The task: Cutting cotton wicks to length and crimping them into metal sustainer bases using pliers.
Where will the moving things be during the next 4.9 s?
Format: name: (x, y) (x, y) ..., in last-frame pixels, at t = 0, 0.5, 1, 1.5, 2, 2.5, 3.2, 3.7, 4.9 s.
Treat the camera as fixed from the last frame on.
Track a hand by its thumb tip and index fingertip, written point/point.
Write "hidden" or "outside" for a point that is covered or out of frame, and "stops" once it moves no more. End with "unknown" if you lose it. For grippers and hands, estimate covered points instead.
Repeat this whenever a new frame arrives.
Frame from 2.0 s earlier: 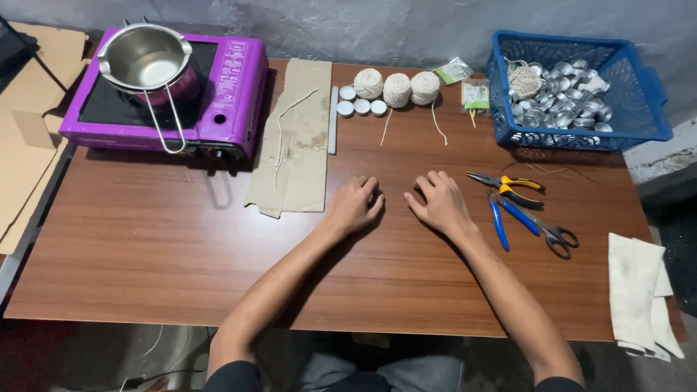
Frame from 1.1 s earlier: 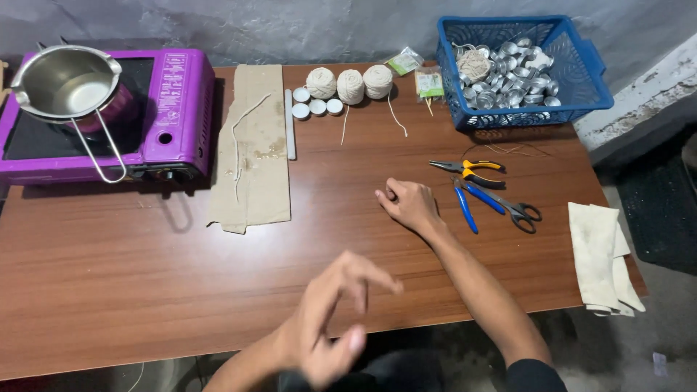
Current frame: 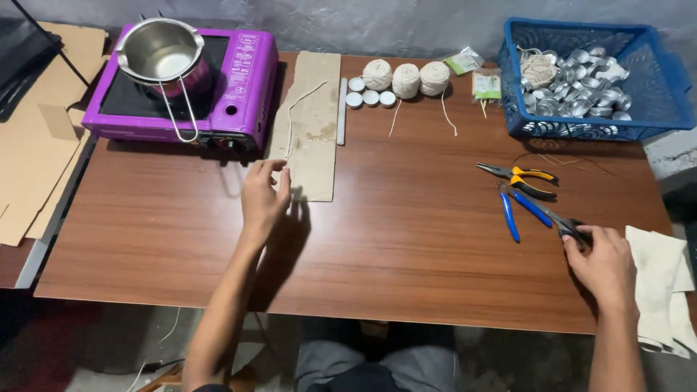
black-handled scissors: (561, 223) (568, 229) (584, 246) (496, 219) (438, 187) (418, 205) (417, 203) (417, 201) (421, 198)
short length of cotton wick: hidden hidden (312, 175) (378, 168) (389, 164) (395, 171) (396, 176) stops
left hand: (289, 173)/(289, 167) (294, 165)/(288, 168) (293, 166)/(292, 164) (371, 168)/(378, 174) (383, 168)/(388, 168) (393, 173)/(397, 171) (403, 179)/(405, 179) stops
right hand: (569, 239)/(580, 233) (568, 243)/(585, 235) (590, 265)/(607, 263) (499, 238)/(479, 224) (426, 203)/(434, 213) (412, 222)/(425, 231) (408, 224)/(423, 232) (409, 222)/(425, 234) (410, 218)/(426, 231)

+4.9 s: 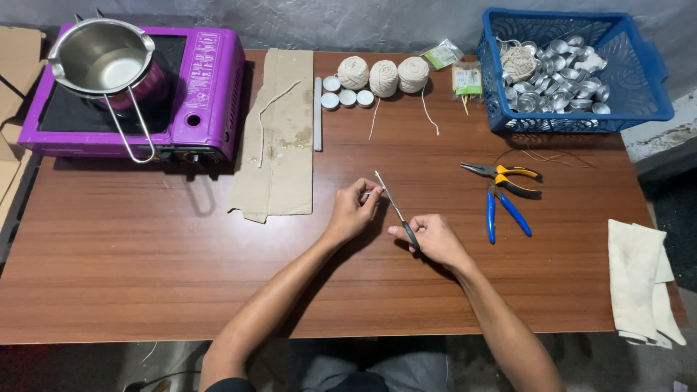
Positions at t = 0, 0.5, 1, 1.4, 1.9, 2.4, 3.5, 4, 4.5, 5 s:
black-handled scissors: (401, 218) (430, 198) (559, 208) (549, 217) (543, 219) stops
short length of cotton wick: (372, 192) (362, 183) (311, 164) (262, 174) (261, 176) stops
thin wooden toothpicks: hidden hidden hidden hidden hidden hidden (463, 104) (421, 143) (379, 222) (374, 221)
left hand: (380, 190)/(383, 191) (365, 186)/(373, 182) (311, 171)/(311, 167) (258, 177)/(255, 176) (277, 177)/(275, 174) (306, 189)/(305, 186) (302, 187)/(303, 186) (308, 187)/(308, 172) (365, 227)/(371, 221) (368, 226)/(373, 220)
right hand: (391, 231)/(408, 243) (416, 214)/(425, 222) (550, 230)/(564, 224) (545, 235)/(566, 241) (519, 205)/(521, 205) (468, 134)/(469, 130) (467, 114)/(465, 117) (433, 155)/(434, 155) (390, 224)/(392, 223) (377, 224)/(379, 223)

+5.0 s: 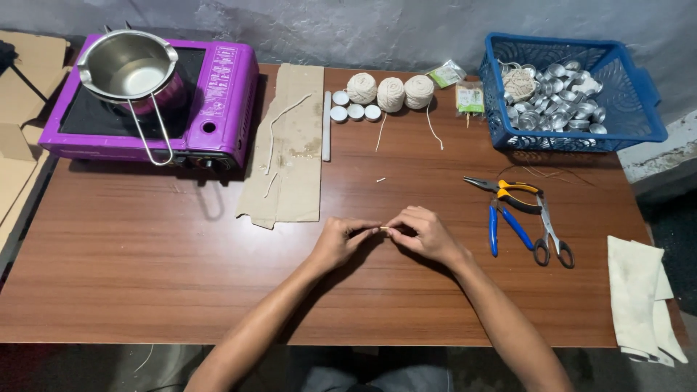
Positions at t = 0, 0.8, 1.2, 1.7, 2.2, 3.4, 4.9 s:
tiny wick snippet: (380, 180) (380, 180) (380, 180) (382, 181) (389, 185) (385, 209) (393, 218)
thin wooden toothpicks: (383, 228) (380, 221) (379, 222) (413, 195) (423, 190) (387, 209) (389, 212)
left hand: (377, 232)/(382, 227) (371, 222)/(374, 220) (371, 223)/(375, 219) (379, 188)/(379, 182) (385, 189)/(380, 189) (384, 212)/(386, 210) (380, 210)/(387, 206)
right hand: (386, 231)/(388, 229) (391, 220)/(386, 218) (389, 223)/(384, 221) (421, 199)/(419, 198) (430, 196)/(428, 194) (390, 213)/(388, 209) (397, 218)/(396, 218)

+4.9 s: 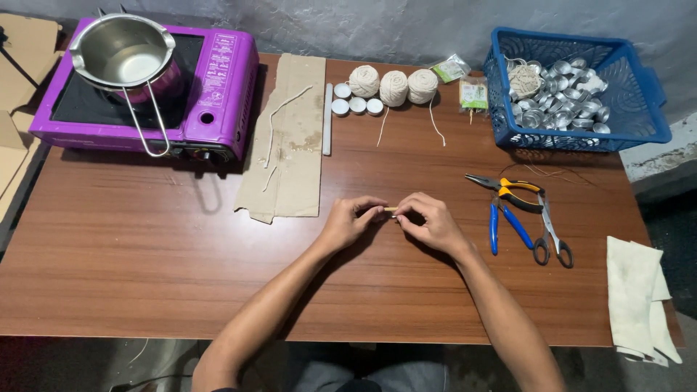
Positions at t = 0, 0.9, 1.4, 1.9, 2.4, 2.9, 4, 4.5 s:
tiny wick snippet: (393, 215) (395, 211) (407, 195) (403, 196) (403, 196) (391, 202) stops
left hand: (380, 207)/(388, 202) (383, 207)/(385, 206) (377, 202)/(378, 201) (376, 204)/(377, 203) stops
right hand: (397, 215)/(396, 215) (397, 213)/(397, 212) (410, 196)/(411, 196) (406, 200)/(409, 199) (405, 200)/(409, 201) (395, 205)/(398, 206) (392, 213)/(391, 203) (392, 211)/(390, 204)

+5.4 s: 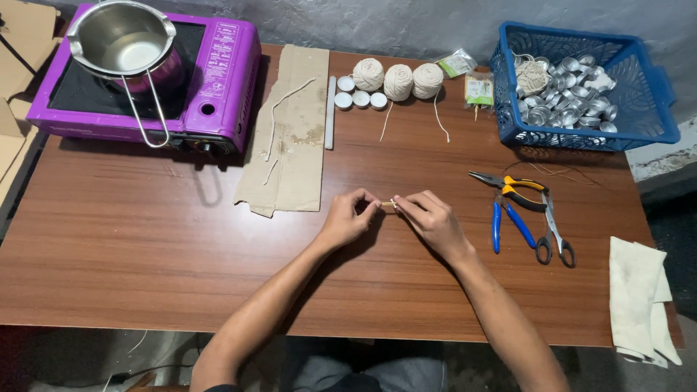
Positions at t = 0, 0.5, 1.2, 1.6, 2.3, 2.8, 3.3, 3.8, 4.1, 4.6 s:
tiny wick snippet: (393, 203) (394, 207) (395, 208) (394, 210) (392, 209) (391, 213) stops
left hand: (377, 203)/(377, 203) (376, 206)/(376, 208) (381, 209)/(381, 207) (382, 218)/(389, 211) (387, 213)/(388, 216) (382, 220)/(383, 217) (384, 221)/(388, 223) (389, 217)/(398, 215) (390, 218)/(399, 215) (388, 221)/(394, 221)

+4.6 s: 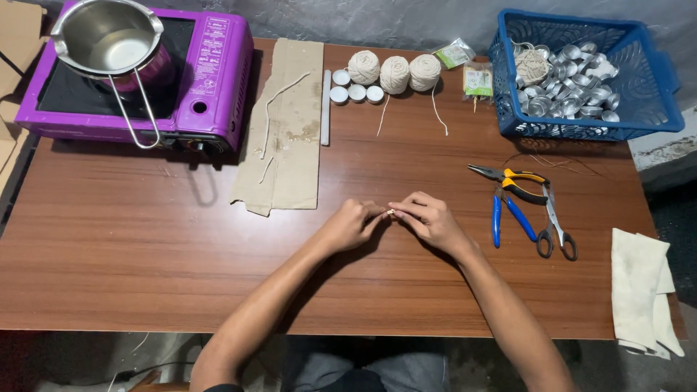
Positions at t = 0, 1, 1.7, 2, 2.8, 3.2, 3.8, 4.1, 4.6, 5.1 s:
left hand: (385, 217)/(391, 217) (382, 218)/(387, 218) (384, 218)/(387, 216) (382, 219)/(387, 219) (375, 207)/(375, 202) (292, 166)/(286, 172) (385, 214)/(388, 203) (381, 213)/(380, 213) stops

